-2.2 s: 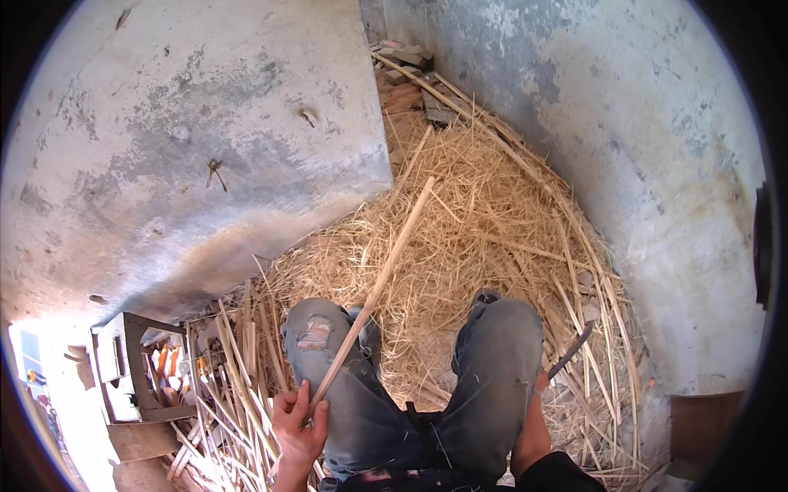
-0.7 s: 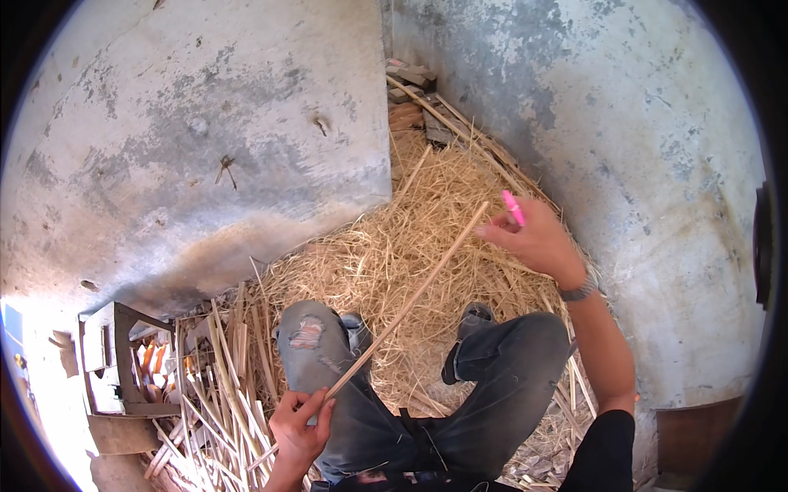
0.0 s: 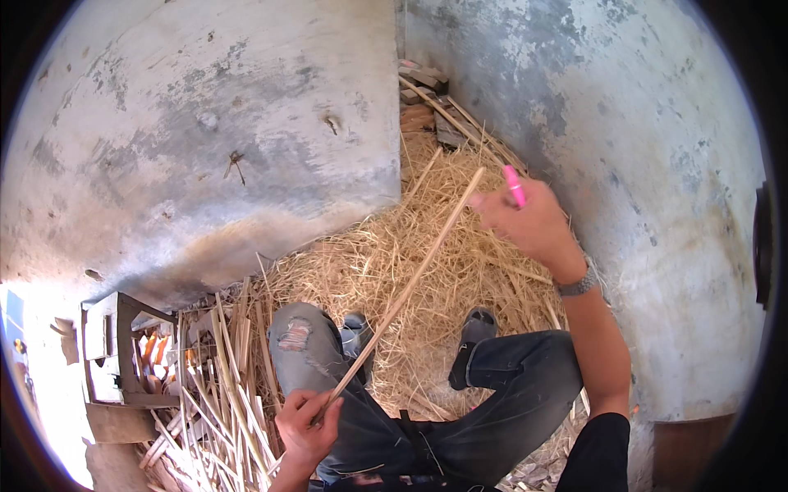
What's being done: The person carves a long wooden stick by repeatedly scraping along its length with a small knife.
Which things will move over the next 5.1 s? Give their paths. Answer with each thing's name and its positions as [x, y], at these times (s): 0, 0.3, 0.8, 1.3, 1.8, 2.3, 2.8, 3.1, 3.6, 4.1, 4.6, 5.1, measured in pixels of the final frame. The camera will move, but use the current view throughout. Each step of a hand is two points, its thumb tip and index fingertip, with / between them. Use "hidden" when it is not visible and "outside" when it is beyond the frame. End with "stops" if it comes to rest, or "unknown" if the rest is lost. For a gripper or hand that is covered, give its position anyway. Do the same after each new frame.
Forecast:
long wooden stick: [389, 317] [427, 305] [434, 284] [443, 289] [445, 287] [439, 284] [405, 284] [404, 283] [432, 286] [428, 286] [432, 284] [424, 292]
small knife with pink handle: [513, 184] [499, 191] [556, 186] [526, 195] [534, 185] [531, 194] [504, 226] [491, 214] [503, 216] [483, 250] [519, 215] [507, 215]
left hand: [337, 403]/[331, 397] [380, 389]/[373, 372] [408, 335]/[424, 324] [416, 346]/[429, 331] [414, 343]/[431, 336] [406, 346]/[422, 335] [396, 326]/[409, 315] [390, 326]/[408, 313] [397, 350]/[415, 334] [384, 354]/[406, 345] [381, 357]/[407, 351] [383, 357]/[404, 357]
right hand: [475, 202]/[506, 222] [474, 222]/[502, 230] [531, 195]/[551, 208] [499, 208]/[507, 215] [517, 184]/[525, 198] [495, 206]/[527, 216] [489, 269]/[514, 249] [489, 227]/[495, 241] [498, 224]/[512, 230] [487, 244]/[506, 254] [508, 225]/[524, 244] [491, 233]/[508, 241]

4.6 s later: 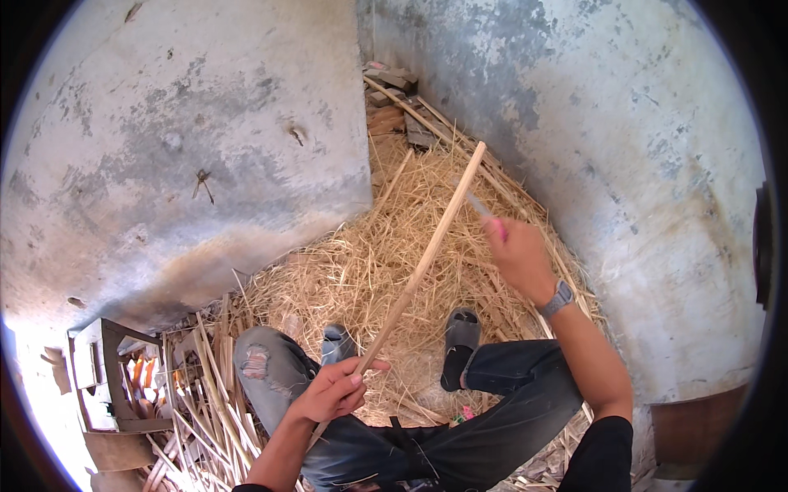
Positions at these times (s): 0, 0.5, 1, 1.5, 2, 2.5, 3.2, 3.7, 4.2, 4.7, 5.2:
long wooden stick: [405, 296] [398, 305] [401, 312] [411, 315] [407, 324] [400, 314] [399, 307] [404, 314] [371, 309] [392, 304] [394, 297]
small knife with pink handle: [491, 219] [478, 221] [498, 207] [529, 196] [512, 209] [457, 253] [454, 230] [433, 260] [421, 285] [424, 259] [437, 244]
left hand: [359, 373]/[385, 365] [361, 374]/[383, 371] [354, 379]/[369, 398] [363, 381]/[385, 394] [380, 380]/[387, 355] [378, 373]/[385, 347] [377, 366]/[383, 339] [387, 364]/[384, 334] [368, 353]/[367, 327] [374, 362]/[382, 336] [375, 359]/[380, 331]
right hand: [479, 230]/[498, 247] [462, 241]/[480, 247] [480, 222]/[494, 236] [532, 198]/[524, 223] [519, 202]/[512, 225] [467, 246]/[461, 257] [454, 234]/[456, 269] [432, 271]/[442, 277] [415, 298]/[432, 295] [434, 254]/[446, 274] [435, 250]/[445, 282]

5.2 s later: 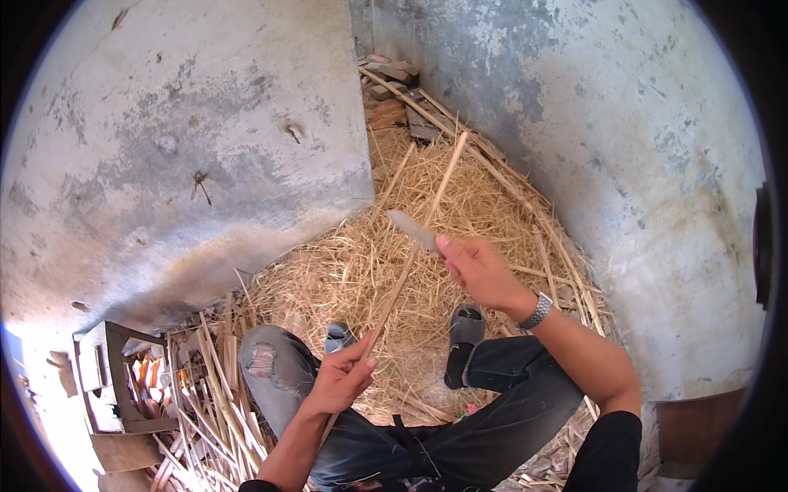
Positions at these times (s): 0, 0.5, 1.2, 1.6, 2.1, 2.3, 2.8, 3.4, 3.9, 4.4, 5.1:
long wooden stick: [394, 298] [396, 311] [406, 313] [397, 310] [392, 308] [384, 305] [388, 310] [375, 310] [378, 328] [397, 328] [387, 342]
small knife with pink handle: [437, 244] [437, 249] [484, 185] [477, 183] [457, 201] [386, 303] [437, 234] [412, 299] [417, 306] [504, 190] [437, 248]
left hand: [375, 361]/[381, 332] [384, 360]/[381, 330] [387, 366]/[385, 336] [380, 363]/[378, 335] [379, 360]/[377, 332] [375, 355]/[370, 326] [378, 359]/[373, 329] [368, 353]/[381, 338] [364, 361]/[381, 365] [369, 375]/[390, 376] [385, 355]/[393, 324]
right hand: [435, 250]/[447, 282] [427, 264]/[442, 269] [483, 186]/[490, 206] [481, 181]/[489, 207] [458, 203]/[471, 224] [391, 297]/[407, 306] [416, 249]/[432, 257] [404, 306]/[427, 302] [412, 300]/[438, 306] [494, 191]/[509, 224] [419, 260]/[431, 269]

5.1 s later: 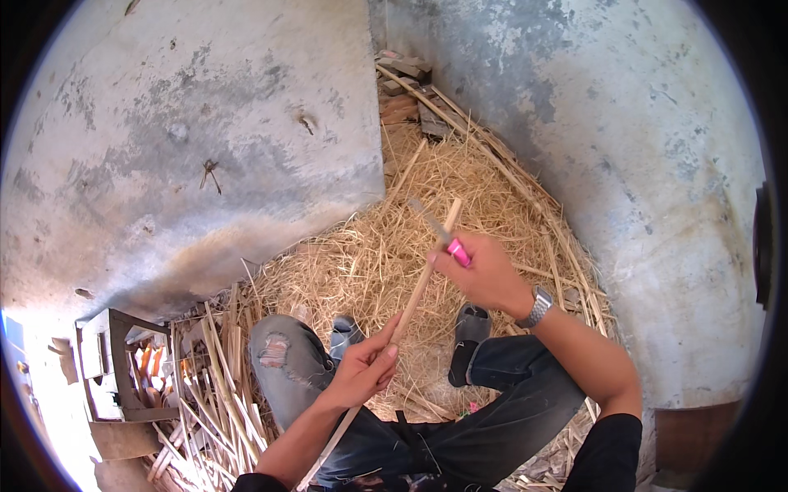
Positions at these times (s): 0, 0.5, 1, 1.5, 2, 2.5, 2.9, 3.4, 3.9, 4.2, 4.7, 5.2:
long wooden stick: [396, 337] [378, 336] [389, 344] [377, 337] [377, 338] [375, 333] [378, 342] [379, 339] [369, 335] [371, 340] [379, 346] [372, 335]
small knife with pink handle: [451, 244] [414, 316] [487, 205] [412, 325] [448, 270] [437, 253] [456, 241] [487, 222] [413, 300] [437, 262] [499, 190] [407, 320]
left hand: [394, 350]/[402, 319] [385, 343]/[393, 320] [389, 356]/[395, 328] [380, 347]/[390, 322] [372, 349]/[390, 329] [374, 332]/[392, 318] [377, 342]/[396, 329] [377, 346]/[393, 330] [379, 339]/[383, 316] [378, 345]/[383, 323] [382, 359]/[387, 335] [378, 347]/[383, 324]
right hand: [433, 255]/[443, 264] [399, 330]/[433, 328] [479, 201]/[503, 230] [403, 329]/[435, 329] [433, 278]/[461, 292] [422, 265]/[451, 272] [439, 247]/[467, 260] [476, 220]/[501, 249] [398, 311]/[433, 315] [419, 273]/[450, 285] [492, 198]/[511, 232] [398, 321]/[427, 323]

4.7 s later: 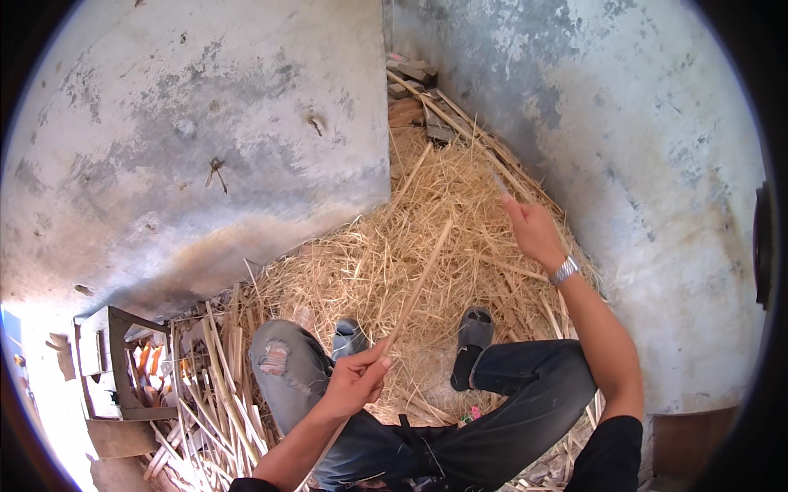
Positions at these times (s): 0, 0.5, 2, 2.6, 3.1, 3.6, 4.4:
small knife with pink handle: [507, 196] [414, 324] [413, 325] [465, 227] [422, 271] [398, 314] [404, 294]
left hand: [389, 362]/[394, 338] [385, 350]/[389, 327] [384, 359]/[377, 333] [394, 366]/[393, 350] [390, 358]/[386, 336] [387, 351]/[382, 327] [383, 347]/[397, 331]
right hand: [501, 204]/[519, 238] [406, 324]/[434, 327] [401, 333]/[434, 336] [470, 232]/[480, 252] [427, 272]/[445, 289] [402, 313]/[421, 322] [411, 291]/[427, 307]

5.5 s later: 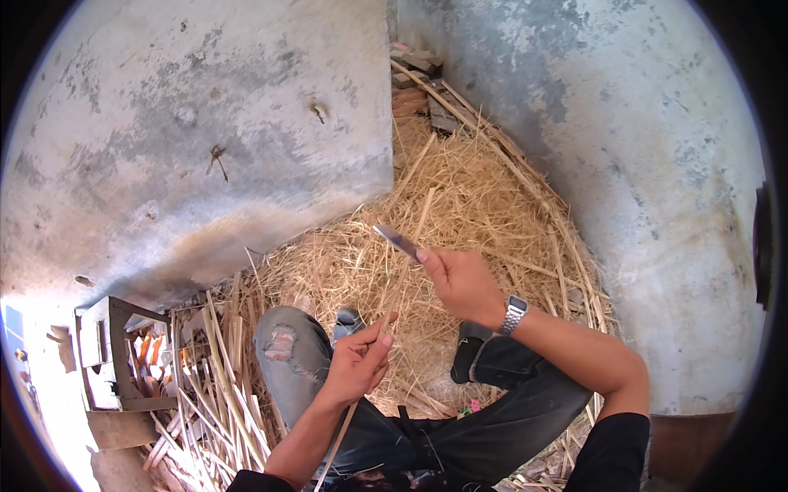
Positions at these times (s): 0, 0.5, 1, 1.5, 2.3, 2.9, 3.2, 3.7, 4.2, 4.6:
small knife with pink handle: [421, 256] [385, 307] [393, 308] [407, 297] [441, 250] [454, 242] [437, 280] [489, 208] [466, 239] [487, 210]
left hand: [389, 338]/[398, 317] [386, 337]/[398, 315] [384, 336]/[398, 316] [397, 334]/[390, 304] [385, 346]/[398, 316] [386, 348]/[397, 320] [387, 350]/[393, 320] [388, 352]/[391, 324] [388, 352]/[382, 324] [388, 354]/[393, 329]
right hand: [420, 259]/[431, 279] [392, 309]/[404, 322] [394, 301]/[428, 331] [393, 314]/[414, 320] [407, 278]/[442, 266] [457, 238]/[467, 254] [420, 286]/[453, 288] [478, 211]/[499, 236] [452, 240]/[476, 258] [478, 208]/[494, 239]

